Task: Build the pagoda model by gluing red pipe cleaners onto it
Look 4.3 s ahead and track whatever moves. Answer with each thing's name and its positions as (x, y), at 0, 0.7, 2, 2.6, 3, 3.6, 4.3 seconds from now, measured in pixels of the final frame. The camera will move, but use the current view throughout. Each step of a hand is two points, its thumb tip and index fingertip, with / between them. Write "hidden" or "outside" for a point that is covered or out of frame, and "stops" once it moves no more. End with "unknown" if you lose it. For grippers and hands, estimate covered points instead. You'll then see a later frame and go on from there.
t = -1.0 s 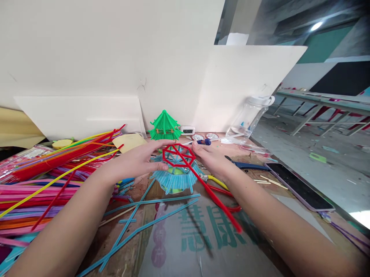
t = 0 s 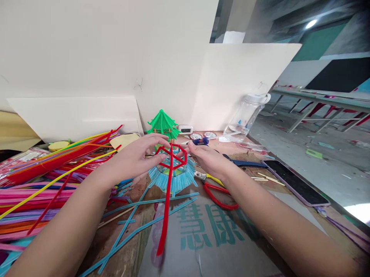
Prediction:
blue pipe cleaner pagoda model: (172, 174) (172, 177) (165, 180) (165, 181) (165, 181) (164, 180) (165, 171)
red pipe cleaner: (169, 181) (166, 182) (147, 183) (146, 184) (147, 183) (147, 182) (176, 175)
left hand: (165, 156)/(170, 149) (165, 177)/(173, 145) (163, 156)/(162, 165) (163, 156)/(164, 164) (162, 157)/(162, 166) (138, 128)/(131, 137) (149, 139)/(141, 144)
right hand: (188, 141)/(178, 154) (195, 141)/(183, 156) (185, 160)/(165, 155) (184, 161)/(166, 157) (184, 161)/(166, 157) (195, 140)/(199, 148) (185, 163)/(186, 163)

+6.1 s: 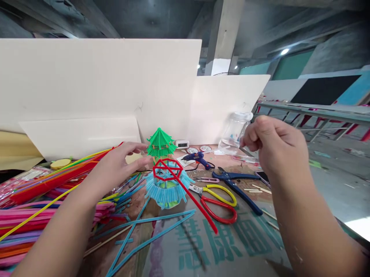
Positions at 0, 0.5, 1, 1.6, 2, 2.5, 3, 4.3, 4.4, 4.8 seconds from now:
blue pipe cleaner pagoda model: (168, 185) (169, 185) (162, 188) (169, 201) (163, 192) stops
red pipe cleaner: (183, 187) (185, 188) (184, 174) (198, 178) (178, 157) (172, 154) (166, 150) stops
blue hot glue gun: (195, 157) (195, 157) (195, 157) (195, 157) (196, 158) (210, 141) (201, 160) stops
left hand: (148, 157)/(146, 146) (164, 188)/(159, 153) (159, 192)/(150, 154) (194, 180)/(193, 174) (182, 161)/(178, 167) (175, 161)/(173, 164) (170, 156)/(169, 162) (172, 157)/(171, 164) stops
right hand: (260, 116)/(252, 141) (214, 144)/(210, 142) (217, 145)/(216, 153) (212, 160)/(208, 161) (199, 165)/(198, 161) (207, 149)/(207, 152) (203, 171)/(202, 172) (200, 172)/(194, 166) stops

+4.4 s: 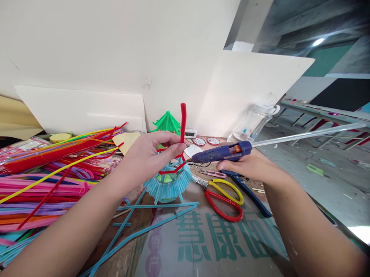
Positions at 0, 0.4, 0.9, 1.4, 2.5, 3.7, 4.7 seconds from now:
red pipe cleaner: (183, 135) (182, 136) (181, 135) (181, 135) (197, 165) (197, 165) (191, 163)
blue hot glue gun: (224, 153) (226, 153) (229, 153) (228, 154) (220, 141) (213, 171) (213, 171)
left hand: (187, 145)/(183, 153) (187, 145)/(184, 153) (186, 144)/(182, 150) (186, 145)/(182, 150) (182, 142)/(185, 129) (159, 201)/(142, 155) (162, 196)/(163, 184)
right hand: (214, 166)/(205, 158) (215, 166)/(207, 160) (216, 166)/(209, 161) (215, 167)/(204, 156) (213, 147)/(211, 147) (233, 142)/(228, 146) (200, 164)/(196, 164)

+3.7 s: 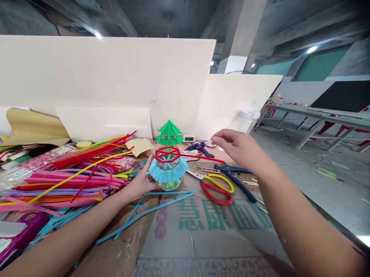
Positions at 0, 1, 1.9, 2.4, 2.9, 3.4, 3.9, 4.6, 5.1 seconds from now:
left hand: (164, 185)/(150, 154) (167, 185)/(167, 177) (164, 183)/(165, 173) (161, 180)/(164, 170) unknown
right hand: (213, 138)/(212, 142) (193, 155)/(190, 156) (195, 159)/(191, 161) (189, 158)/(181, 160) (192, 154)/(190, 154) (191, 161)/(191, 161) (191, 162)/(192, 165) (193, 159)/(189, 161) (195, 152)/(195, 154)

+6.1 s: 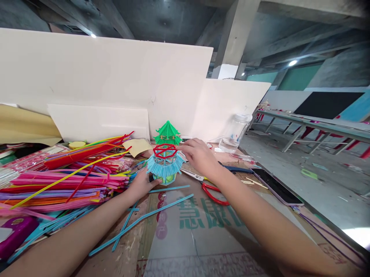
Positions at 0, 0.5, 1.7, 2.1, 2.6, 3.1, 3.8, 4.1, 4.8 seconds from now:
right hand: (183, 151)/(175, 149) (184, 149)/(179, 146) (211, 167)/(209, 160) (188, 158)/(186, 155) (251, 147)/(253, 150) (218, 162)/(212, 158) (201, 162)/(197, 158) (211, 163)/(203, 154) (203, 155)/(199, 158)

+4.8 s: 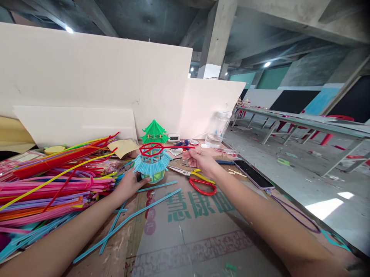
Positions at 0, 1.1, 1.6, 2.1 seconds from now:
blue pipe cleaner pagoda model: (152, 164) (152, 164) (153, 164) (161, 165)
left hand: (150, 178)/(149, 173) (149, 177)/(148, 173) (150, 178)/(150, 168) (155, 169)/(154, 167)
right hand: (187, 151)/(185, 154) (204, 144)/(203, 146) (238, 132)/(233, 130) (222, 125)/(201, 131)

